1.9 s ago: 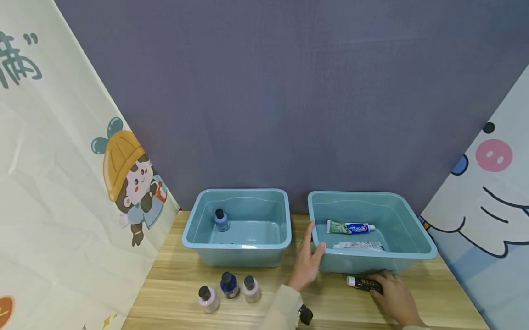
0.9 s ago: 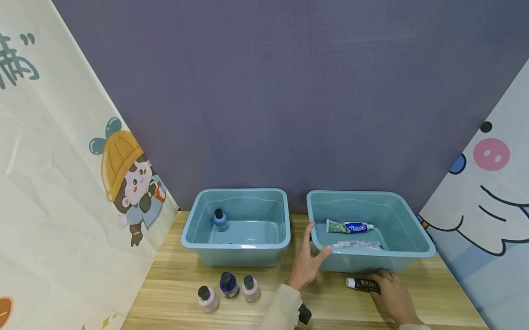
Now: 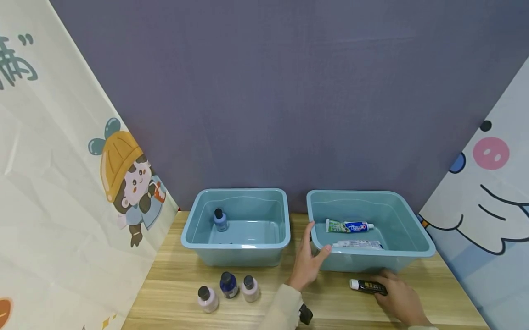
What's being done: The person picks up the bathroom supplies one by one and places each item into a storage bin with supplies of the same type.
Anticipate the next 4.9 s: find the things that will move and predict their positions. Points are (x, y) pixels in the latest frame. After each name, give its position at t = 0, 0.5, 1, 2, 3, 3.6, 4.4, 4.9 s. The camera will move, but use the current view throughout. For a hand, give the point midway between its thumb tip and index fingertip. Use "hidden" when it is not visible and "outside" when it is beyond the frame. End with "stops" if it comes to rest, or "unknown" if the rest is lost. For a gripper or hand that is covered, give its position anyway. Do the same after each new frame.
black toothpaste tube with white cap: (371, 288) (374, 286) (375, 281) (379, 274) (383, 267) (382, 261) (376, 248) (376, 241)
right hand: (376, 293) (379, 291) (381, 287) (385, 278) (388, 273) (389, 266) (380, 252) (380, 244)

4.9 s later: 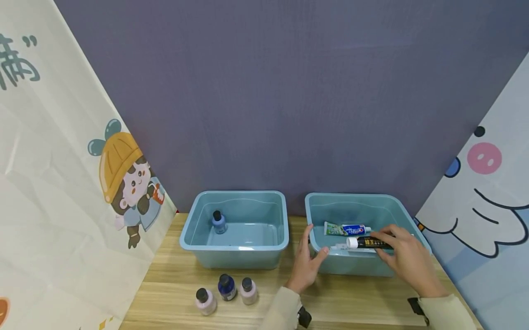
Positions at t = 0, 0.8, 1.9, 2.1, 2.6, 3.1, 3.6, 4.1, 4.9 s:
black toothpaste tube with white cap: (374, 243) (372, 230) (361, 218) (359, 216) (354, 216) (351, 214) stops
right hand: (377, 247) (379, 234) (367, 221) (365, 220) (361, 219) stops

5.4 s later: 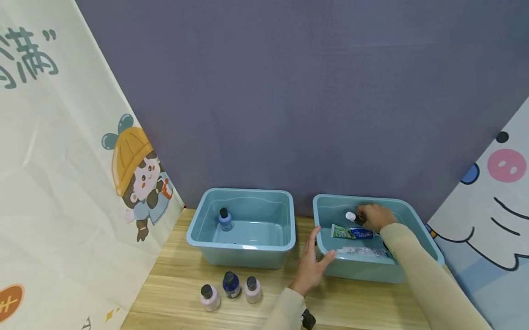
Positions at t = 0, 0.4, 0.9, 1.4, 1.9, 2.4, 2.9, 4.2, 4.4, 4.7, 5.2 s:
black toothpaste tube with white cap: (360, 220) (363, 245) stops
left hand: (330, 239) (330, 240) (330, 239) (328, 240) (325, 244) (324, 272) (292, 282) (214, 278) (213, 283) (211, 290) (211, 294)
right hand: (366, 224) (362, 221) (363, 225) (364, 225) (361, 228) (350, 232) (319, 234) (289, 236) stops

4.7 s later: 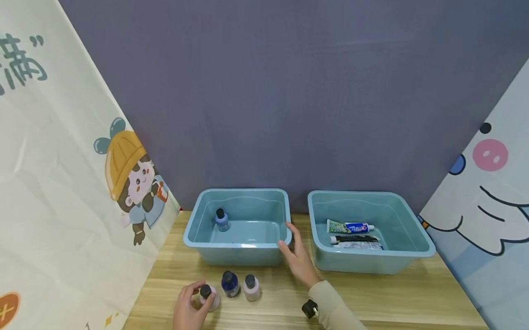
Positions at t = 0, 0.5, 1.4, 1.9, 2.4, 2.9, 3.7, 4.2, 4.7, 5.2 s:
pale pink bottle with black cap: (209, 297) (209, 297) (208, 296) (207, 289) (206, 285) (205, 275) (203, 268) (203, 259) (204, 251) (204, 242)
left hand: (210, 290) (211, 293) (208, 291) (206, 285) (205, 281) (205, 270) (201, 262) (200, 251) (201, 242) (199, 233)

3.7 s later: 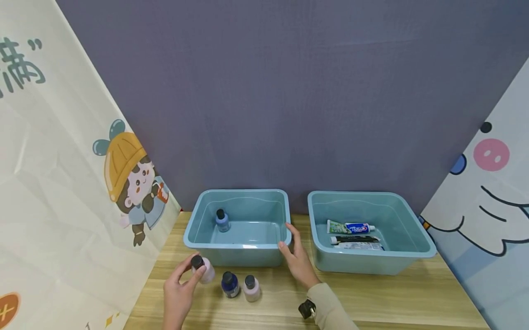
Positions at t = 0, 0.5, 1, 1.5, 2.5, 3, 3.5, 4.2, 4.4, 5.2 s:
pale pink bottle with black cap: (203, 269) (202, 260) (203, 251) (202, 243) (209, 228) (213, 216) (213, 210) (215, 205) (217, 203) (223, 200)
left hand: (201, 262) (199, 252) (200, 243) (199, 234) (208, 219) (211, 207) (214, 201) (218, 195) (219, 193) (227, 191)

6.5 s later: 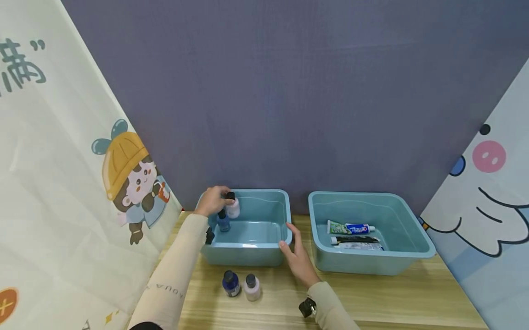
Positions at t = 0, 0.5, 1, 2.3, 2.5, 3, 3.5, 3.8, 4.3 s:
pale pink bottle with black cap: (232, 206) (234, 209) (232, 216) (232, 229) stops
left hand: (234, 199) (235, 202) (233, 210) (229, 203) (228, 203) (221, 215) (215, 240) (215, 254) (223, 275)

